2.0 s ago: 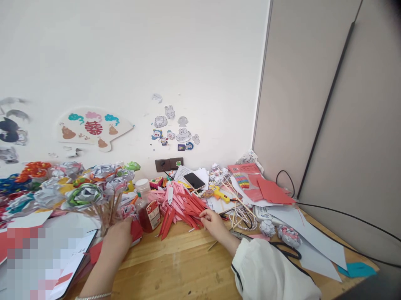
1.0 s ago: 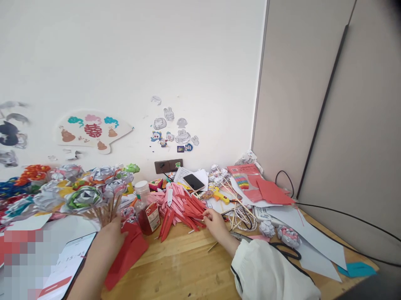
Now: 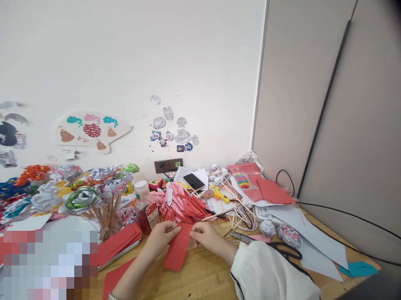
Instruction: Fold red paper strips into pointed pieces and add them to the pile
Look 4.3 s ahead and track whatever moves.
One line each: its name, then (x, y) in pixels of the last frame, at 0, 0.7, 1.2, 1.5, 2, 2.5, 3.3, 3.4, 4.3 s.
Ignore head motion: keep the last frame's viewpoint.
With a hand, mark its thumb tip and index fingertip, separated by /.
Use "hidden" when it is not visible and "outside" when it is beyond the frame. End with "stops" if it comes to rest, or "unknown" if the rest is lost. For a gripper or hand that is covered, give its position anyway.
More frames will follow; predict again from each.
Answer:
red paper strip: (178, 247) (187, 241) (190, 233) (190, 232) (179, 227) (189, 235) (190, 239) (190, 240) (190, 248)
left hand: (183, 227)/(177, 235) (190, 229)/(190, 227) (195, 239)/(184, 215) (195, 239)/(184, 215) (183, 223)/(174, 209) (194, 232)/(193, 215) (194, 232)/(194, 234) (195, 232)/(193, 235) (195, 231)/(194, 237)
right hand: (191, 234)/(193, 240) (192, 229)/(195, 236) (194, 226)/(199, 231) (193, 226)/(200, 231) (197, 221)/(198, 219) (195, 222)/(194, 224) (194, 225)/(195, 226) (194, 225)/(195, 225) (192, 226)/(197, 231)

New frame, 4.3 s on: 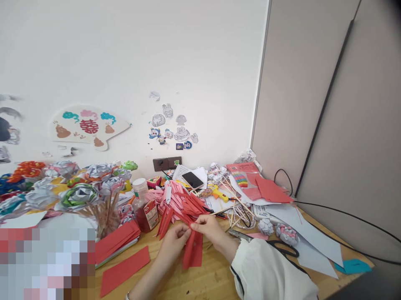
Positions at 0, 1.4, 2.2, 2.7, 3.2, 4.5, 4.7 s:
red paper strip: (189, 246) (184, 234) (178, 228) (177, 229) (187, 239) stops
left hand: (194, 229)/(193, 235) (183, 221)/(183, 223) (174, 217)/(180, 216) (182, 218)/(183, 218) (193, 225)/(192, 232) (193, 226)/(193, 236) (194, 227)/(194, 236)
right hand: (191, 224)/(196, 229) (186, 239)/(195, 244) (184, 243)/(190, 253) (192, 222)/(192, 230) (192, 222)/(190, 222) (192, 225)/(192, 225) (194, 221)/(193, 226)

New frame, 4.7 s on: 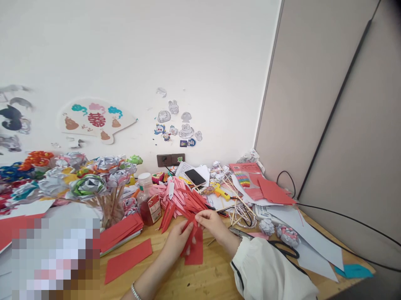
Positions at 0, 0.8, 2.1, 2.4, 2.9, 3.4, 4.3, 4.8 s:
red paper strip: (189, 234) (189, 236) (193, 244) (192, 246) (194, 248) (195, 249) (199, 247) (198, 246)
right hand: (197, 216)/(195, 221) (196, 221)/(196, 226) (200, 226)/(202, 230) (200, 229)/(203, 232) (198, 227)/(201, 232) (198, 230)/(199, 234) (194, 229)/(200, 234) (192, 230)/(198, 234)

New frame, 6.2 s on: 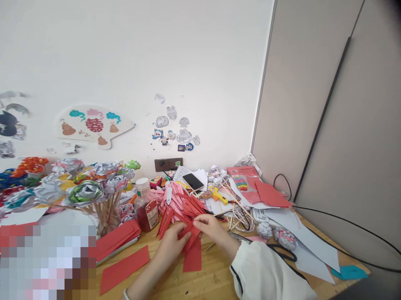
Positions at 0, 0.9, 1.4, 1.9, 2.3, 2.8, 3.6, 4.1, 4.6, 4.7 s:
red paper strip: (189, 236) (189, 236) (189, 236) (187, 236) (186, 237) (187, 237) (184, 235) (189, 244) (190, 249) (190, 249)
left hand: (191, 232)/(192, 233) (196, 228)/(197, 228) (195, 229)/(195, 230) (191, 227)/(191, 233) (191, 227)/(192, 232) (192, 228)/(191, 234) (191, 226)/(191, 228) (190, 223)/(189, 230) (193, 230)/(191, 235) (193, 231)/(192, 236)
right hand: (194, 223)/(192, 227) (200, 215)/(193, 226) (194, 226)/(193, 224) (191, 231)/(193, 231) (193, 225)/(193, 228) (193, 226)/(195, 231) (193, 228)/(194, 233) (196, 230)/(196, 236) stops

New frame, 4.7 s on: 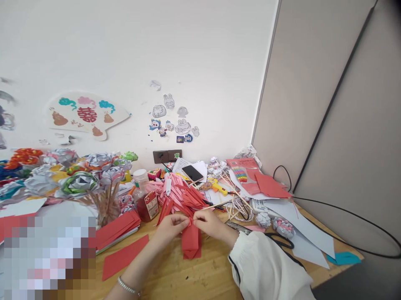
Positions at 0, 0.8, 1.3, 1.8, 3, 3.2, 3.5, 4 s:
red paper strip: (190, 238) (192, 244) (191, 245) (194, 240) (190, 213) (190, 212) (189, 216) (190, 217)
left hand: (192, 221)/(191, 226) (193, 227)/(191, 232) (191, 223)/(190, 230) (189, 226)/(188, 230) (182, 212)/(185, 206) (180, 212)/(184, 207) (183, 209)/(184, 209) (187, 214)/(186, 213)
right hand: (196, 222)/(196, 227) (193, 225)/(198, 231) (191, 226)/(195, 231) (192, 221)/(194, 228) (199, 209)/(195, 205) (200, 208)/(195, 205) (199, 210)/(193, 208) (196, 213)/(193, 211)

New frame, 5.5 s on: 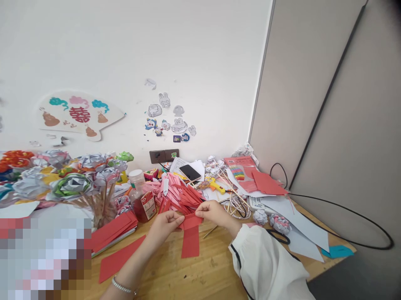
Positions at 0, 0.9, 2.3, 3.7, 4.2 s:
red paper strip: (190, 221) (187, 238) (185, 212) (187, 218) (187, 221)
left hand: (186, 217)/(183, 224) (192, 231)/(180, 242) (178, 210)/(181, 209) (183, 214)/(182, 214) (188, 219)/(186, 218)
right hand: (196, 214)/(195, 216) (190, 221)/(189, 222) (196, 208)/(191, 208) (194, 213)/(195, 215) (190, 219)/(188, 216)

